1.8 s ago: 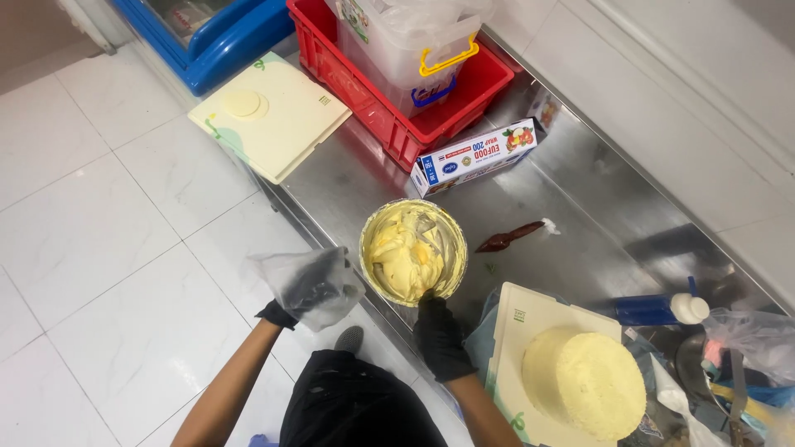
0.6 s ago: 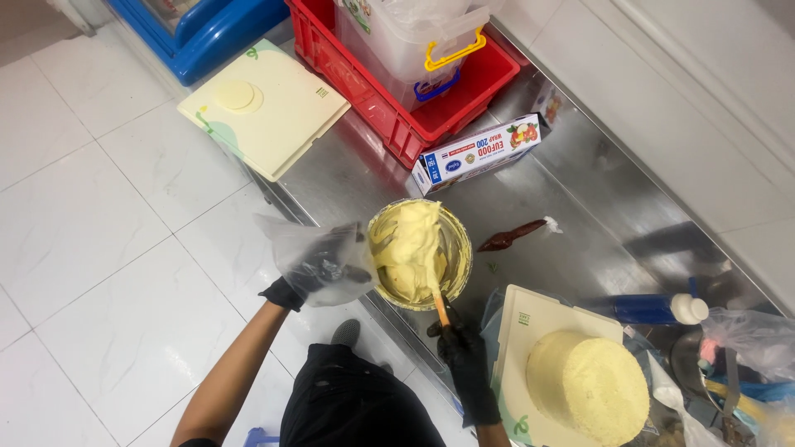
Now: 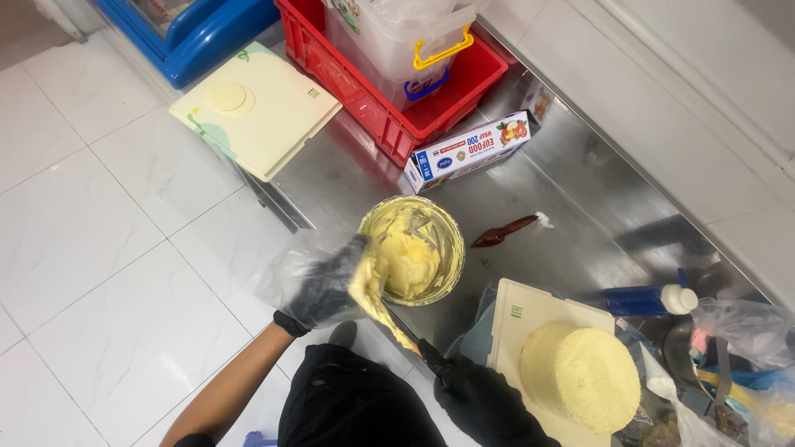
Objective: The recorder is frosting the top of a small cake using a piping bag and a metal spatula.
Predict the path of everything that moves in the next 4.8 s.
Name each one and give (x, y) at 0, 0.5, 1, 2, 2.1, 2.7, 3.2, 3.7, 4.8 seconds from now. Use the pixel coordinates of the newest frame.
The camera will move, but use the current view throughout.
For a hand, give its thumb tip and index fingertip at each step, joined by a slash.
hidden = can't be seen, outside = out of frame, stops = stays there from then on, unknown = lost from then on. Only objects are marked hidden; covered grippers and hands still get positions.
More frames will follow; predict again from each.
clear piping bag for yellow frosting: (317, 279) (337, 303) (333, 299) (319, 265) (325, 270) (297, 267) (339, 296) (315, 262) (359, 305)
orange-handled spatula: (385, 318) (417, 267) (404, 283) (405, 311) (406, 290) (417, 295) (394, 295) (374, 306) hidden
left hand: (372, 280)/(378, 265) (348, 294)/(353, 264) (336, 271)/(348, 258) (375, 276)/(337, 224) (375, 275)/(328, 224) (321, 266)/(290, 220) (335, 270)/(343, 251) (354, 290)/(332, 227) (338, 289)/(355, 266)
right hand: (443, 388)/(447, 389) (423, 278)/(423, 278) (428, 302)/(416, 304) (465, 387)/(468, 375) (451, 377)/(452, 360) (452, 350)/(453, 350) (407, 309)/(403, 311) (400, 352)/(398, 339) (447, 297)/(432, 276)

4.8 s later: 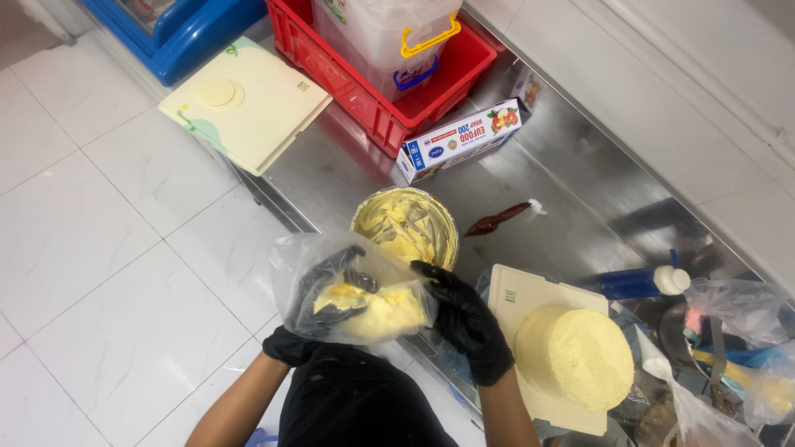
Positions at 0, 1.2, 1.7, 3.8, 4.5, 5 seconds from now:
clear piping bag for yellow frosting: (358, 298) (401, 298) (419, 280) outside outside (542, 444)
yellow cake on square board: (569, 353) (569, 353) (569, 353) (569, 353) (576, 333) (573, 319)
round blue-grey turntable: (476, 335) (476, 335) (476, 335) (476, 335) (483, 326) (485, 319)
left hand: (336, 283)/(352, 260) (409, 295)/(408, 255) (402, 245)/(422, 226) (449, 369)/(456, 366) (428, 300)/(438, 319) (416, 273)/(434, 303)
right hand: (445, 286)/(429, 267) (405, 312)/(408, 286) (437, 261)/(425, 254) outside outside outside

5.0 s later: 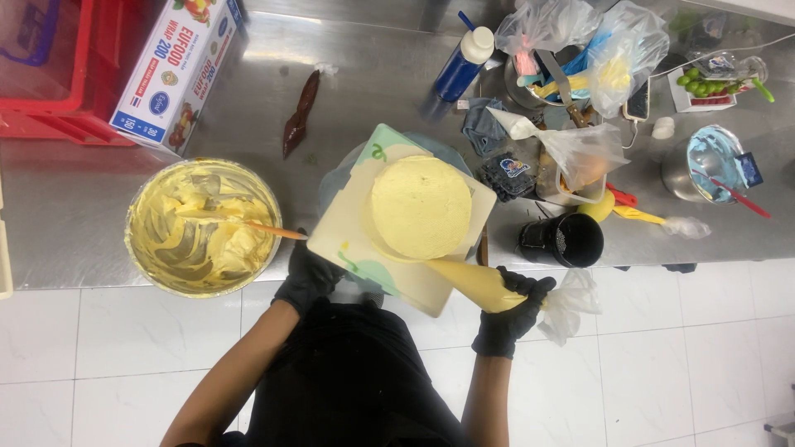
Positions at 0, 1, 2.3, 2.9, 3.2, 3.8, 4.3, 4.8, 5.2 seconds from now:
clear piping bag for yellow frosting: (497, 291) (501, 285) (506, 280) (511, 290) (504, 278) (515, 281) (513, 280) (514, 265) (548, 285)
yellow cake on square board: (415, 211) (422, 203) (416, 202) (414, 215) (402, 210) (419, 207) (409, 212) (409, 192) (420, 194)
left hand: (301, 230)/(340, 241) (307, 233)/(338, 245) (312, 228)/(350, 244) (292, 223)/(317, 230) (310, 232)/(333, 239) (310, 226)/(351, 229) (321, 228)/(343, 233) (294, 223)/(326, 236) (288, 205)/(325, 220)
right hand: (553, 284)/(531, 293) (562, 278)/(538, 286) (561, 269)/(559, 251) (563, 277)/(560, 275) (557, 269)/(562, 246) (576, 267)/(570, 244) (576, 263)/(569, 239) (566, 255)/(574, 231) (612, 286)/(587, 259)

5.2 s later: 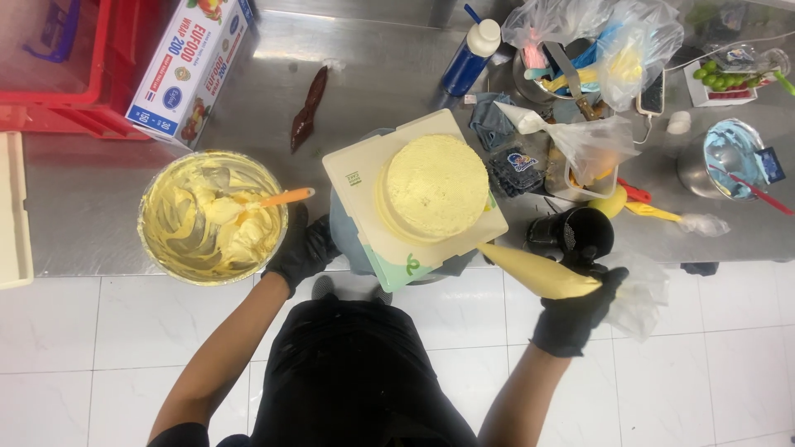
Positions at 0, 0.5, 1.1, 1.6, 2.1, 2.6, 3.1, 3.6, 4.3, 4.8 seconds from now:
clear piping bag for yellow frosting: (562, 281) (542, 285) (520, 266) (533, 272) (524, 259) (543, 264) (534, 260) (531, 250) (539, 257) (538, 250)
yellow cake on square board: (430, 191) (427, 191) (427, 193) (421, 207) (404, 200) (419, 206) (401, 212) (404, 195) (410, 212) (409, 199)
round blue-grey turntable: (410, 209) (410, 213) (409, 209) (408, 214) (396, 214) stops
left hand: (300, 204)/(337, 218) (375, 248)/(395, 250) (324, 234)/(357, 245) (316, 242)/(339, 249) (311, 238)/(345, 243) (298, 231)/(335, 232) (316, 236)/(341, 239) (309, 240)/(348, 251) (302, 234)/(340, 241) (309, 239)/(341, 250)
right hand: (628, 281)/(601, 253) (580, 284)/(571, 258) (574, 258)/(573, 229) (595, 261)/(591, 229) (582, 243)/(581, 224) (611, 247)/(588, 237) (602, 239)/(577, 241) (590, 226)/(569, 233) (605, 236)/(572, 244) (595, 228)/(574, 236)

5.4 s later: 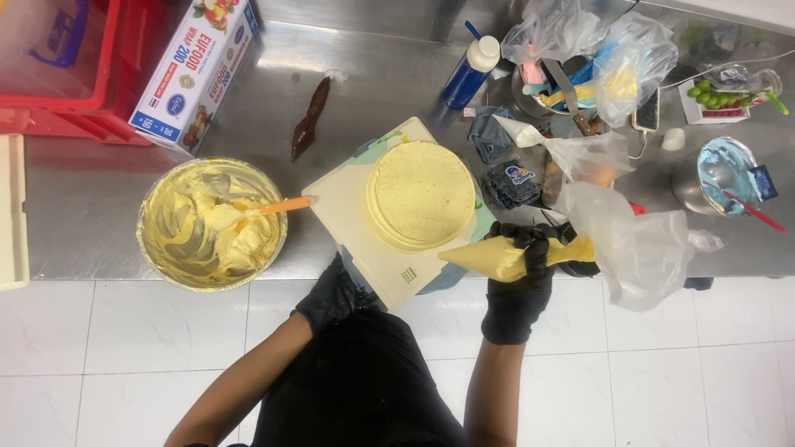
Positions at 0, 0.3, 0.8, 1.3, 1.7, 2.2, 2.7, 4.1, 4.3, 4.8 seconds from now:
clear piping bag for yellow frosting: (540, 253) (527, 259) (554, 258) (564, 252) (564, 230) (568, 207) (568, 189) (644, 201) (664, 259) (544, 169)
yellow cake on square board: (416, 200) (419, 200) (428, 202) (425, 218) (420, 213) (430, 203) (435, 214) (428, 212) stops
round blue-grey turntable: (405, 217) (407, 218) (409, 222) (409, 224) (411, 222) (415, 222) (415, 224) (410, 232) stops
left hand: (341, 248)/(368, 249) (337, 244)/(367, 245) (330, 238)/(363, 252) (316, 236)/(352, 246) (316, 231)/(341, 242) (306, 224)/(345, 233) (315, 231)/(347, 249) (310, 235)/(349, 241) (311, 236)/(350, 243) (296, 238)/(331, 234)
right hand: (543, 246)/(542, 228) (524, 236)/(504, 250) (542, 241)/(532, 247) (559, 229)/(549, 239) (535, 217)/(529, 227) (537, 206)/(527, 215) (557, 236)/(544, 244) (676, 190)/(645, 174) (669, 258)/(650, 229) (551, 158)/(534, 146)

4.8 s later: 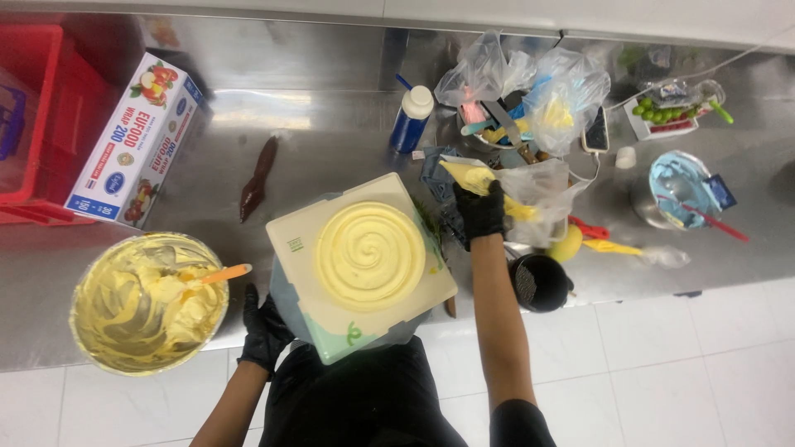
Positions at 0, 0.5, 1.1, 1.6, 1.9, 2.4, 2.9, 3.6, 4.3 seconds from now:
clear piping bag for yellow frosting: (491, 190) (496, 174) (477, 197) stops
yellow cake on square board: (368, 258) (368, 258) (364, 229) (373, 228) (356, 243) (368, 256) (361, 253) (362, 254) (376, 252)
round blue-grey turntable: (352, 278) (352, 278) (358, 252) (367, 253) (351, 268) (360, 275) (351, 274) (350, 274) (361, 264)
long metal icing spatula: (511, 129) (511, 129) (510, 112) (564, 63) (552, 77) (465, 215) (439, 303) (441, 275) (436, 264)
left hand: (248, 285)/(287, 276) (283, 325)/(314, 305) (311, 316)/(295, 310) (312, 313)/(311, 308) (278, 311)/(281, 305) (267, 295)/(265, 287) (305, 313)/(318, 329) (272, 307)/(305, 306) (252, 299)/(291, 286)
right hand: (495, 179)/(478, 169) (480, 143)/(464, 151) (518, 130)/(517, 127) (580, 95)/(580, 93) (579, 99)/(582, 93) (492, 262)/(484, 255) (414, 331)/(413, 327) (444, 304)/(449, 280) (458, 292)/(457, 267)

